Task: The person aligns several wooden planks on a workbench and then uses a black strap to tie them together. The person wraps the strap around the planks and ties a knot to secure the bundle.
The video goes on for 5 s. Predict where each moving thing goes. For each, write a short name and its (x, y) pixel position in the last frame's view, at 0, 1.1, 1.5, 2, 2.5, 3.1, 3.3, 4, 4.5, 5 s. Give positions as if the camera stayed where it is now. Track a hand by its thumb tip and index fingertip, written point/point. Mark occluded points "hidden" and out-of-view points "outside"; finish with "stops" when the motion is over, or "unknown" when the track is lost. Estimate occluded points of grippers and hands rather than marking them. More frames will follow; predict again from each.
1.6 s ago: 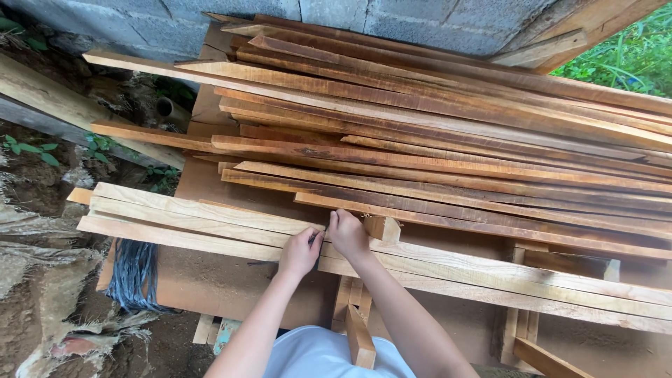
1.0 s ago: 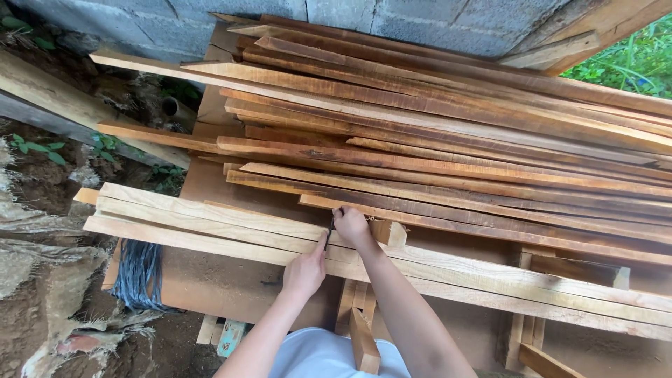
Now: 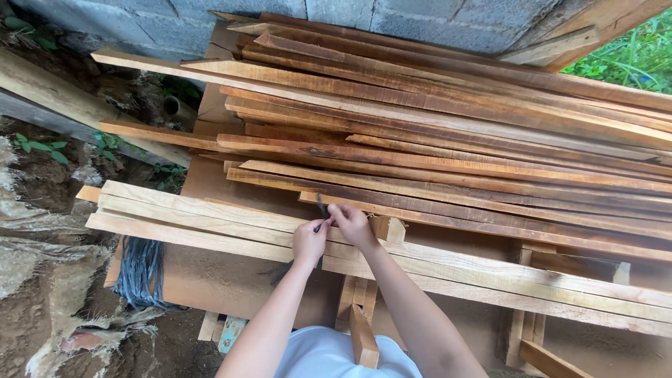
black tying strap: (323, 220) (327, 219) (328, 226) (326, 229) (326, 228) (323, 239) (326, 243) (320, 228) (326, 235) (326, 239)
left hand: (330, 222)/(329, 224) (320, 229)/(321, 224) (325, 247)/(329, 265) (325, 247)/(324, 266) (324, 245)/(325, 263) (320, 260)/(319, 281) (323, 257)/(321, 276) (318, 213)/(326, 224) (322, 245)/(320, 261) (324, 245)/(324, 261)
right hand: (332, 208)/(328, 215) (328, 210)/(324, 218) (327, 205)/(324, 216) (326, 203)/(322, 214) (327, 201)/(323, 212) (325, 213)/(320, 222) (320, 215)/(318, 221) (324, 218)/(322, 223) stops

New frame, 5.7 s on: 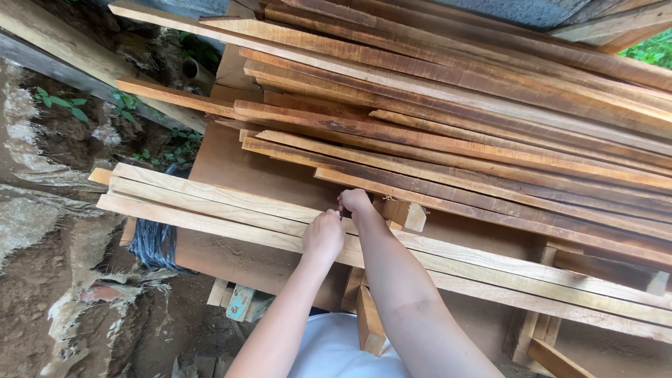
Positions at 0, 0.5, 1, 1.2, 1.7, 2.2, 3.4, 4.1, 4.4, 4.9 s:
black tying strap: (341, 214) (345, 216) (336, 242) (338, 236) (347, 219) (344, 212) (341, 213) (348, 206) stops
left hand: (336, 212)/(336, 225) (344, 219)/(343, 235) (348, 215)/(346, 229) (349, 216)/(348, 227) (349, 215)/(347, 227) (349, 216)/(350, 229) (344, 158)/(339, 167) (338, 211)/(340, 210) (338, 209)/(334, 208) (342, 208)/(343, 210)
right hand: (345, 194)/(338, 200) (344, 196)/(340, 202) (343, 193)/(338, 200) (342, 188)/(335, 201) (355, 215)/(348, 218) (349, 209)/(345, 215) (337, 202)/(341, 215) (344, 200)/(346, 208) (347, 198)/(347, 207) (346, 212)/(350, 204)

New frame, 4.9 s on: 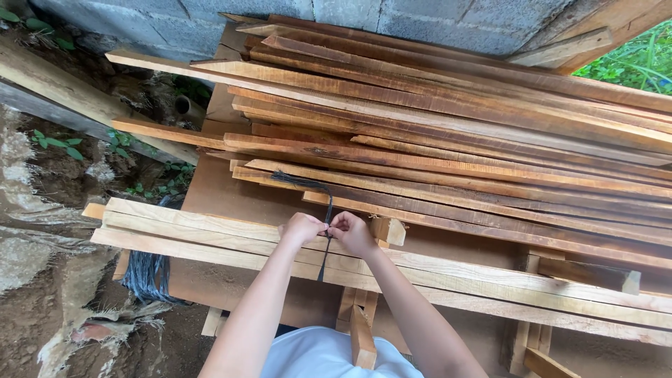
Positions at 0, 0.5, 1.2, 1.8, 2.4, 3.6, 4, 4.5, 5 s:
left hand: (323, 229)/(325, 230) (324, 230)/(324, 232) (324, 226)/(326, 226) (326, 226)/(327, 225) (322, 220)/(321, 221) (317, 209)/(314, 211) (289, 225)/(291, 222) (302, 263)/(320, 266) (302, 238)/(306, 244)
right hand: (328, 232)/(332, 224) (329, 230)/(323, 227) (333, 237)/(329, 230) (334, 236)/(329, 230) (335, 234)/(330, 232) (326, 258)/(334, 262) (386, 293)/(377, 296) (440, 292)/(421, 287) (454, 283)/(435, 273)

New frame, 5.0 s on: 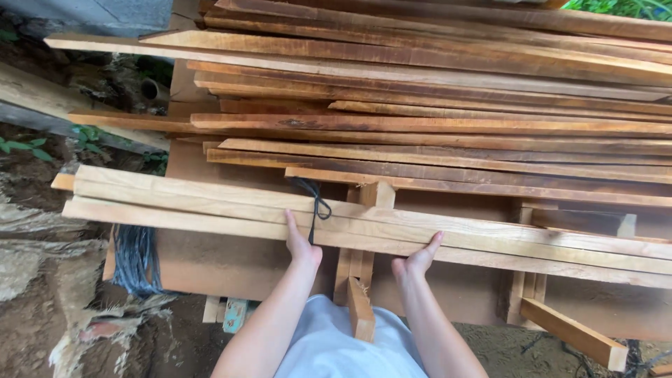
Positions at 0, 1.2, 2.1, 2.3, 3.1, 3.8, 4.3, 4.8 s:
bundle of pale wooden planks: (397, 233) (386, 215) (386, 215) (386, 215) (386, 215) (386, 215) (381, 232) (383, 231)
black tying strap: hidden hidden hidden (133, 267) (210, 266) (430, 242) (470, 237) (475, 232)
left hand: (287, 207)/(293, 213) (215, 272)/(214, 270) (113, 266)/(113, 263) (126, 271)/(126, 269) (187, 258)/(190, 255) (430, 260)/(426, 251) (437, 267)/(445, 219) (434, 266)/(449, 217)
right hand: (445, 233)/(426, 227) (209, 276)/(215, 265) (124, 253)/(133, 246) (123, 245)/(140, 240) (189, 245)/(197, 246) (432, 238)/(424, 241) (481, 260)/(471, 267) (485, 250)/(479, 255)

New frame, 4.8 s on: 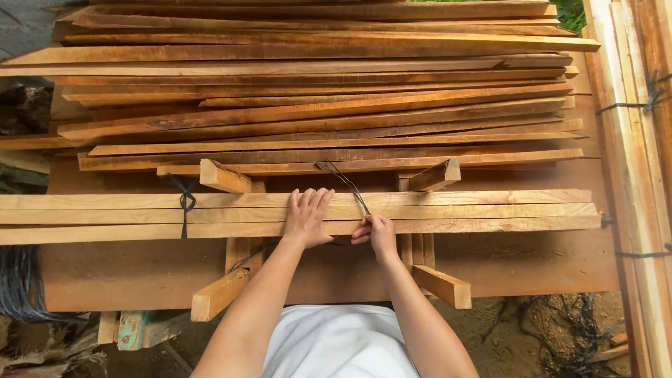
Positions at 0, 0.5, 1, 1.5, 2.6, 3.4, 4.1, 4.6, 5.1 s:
black tying strap: (359, 202) (362, 198) (324, 221) (327, 222) (340, 255) (347, 256) (348, 255) (350, 251) (345, 257)
left hand: (328, 240)/(330, 190) (330, 241)/(332, 190) (341, 237)/(340, 233) (323, 238)/(328, 253) (330, 180)/(326, 183) (355, 188)/(341, 197) (340, 199)/(339, 203) (349, 184)/(343, 195) (358, 200)/(349, 204)
right hand: (371, 217)/(366, 223) (369, 215)/(362, 219) (338, 248)/(334, 254) (323, 239)/(324, 232) (359, 233)/(352, 235) (349, 239)/(345, 240) (349, 239)/(345, 242) (356, 234)/(352, 232) (347, 246)/(351, 238)

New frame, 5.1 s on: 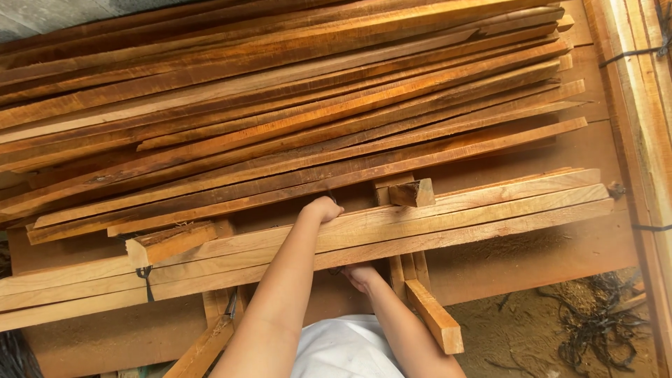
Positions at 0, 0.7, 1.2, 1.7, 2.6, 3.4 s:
black tying strap: (336, 271) (348, 282) (336, 224) (329, 209) (333, 185) (328, 198)
left hand: (340, 211)/(333, 215) (339, 201)/(337, 200) (337, 191)/(342, 214) (327, 182)/(327, 202) (308, 181)/(312, 205) (326, 180)/(323, 206)
right hand: (338, 257)/(342, 246) (353, 308)/(348, 310) (325, 180)/(328, 201) (345, 208)/(343, 207) (341, 208)/(338, 202) (338, 206)/(334, 204)

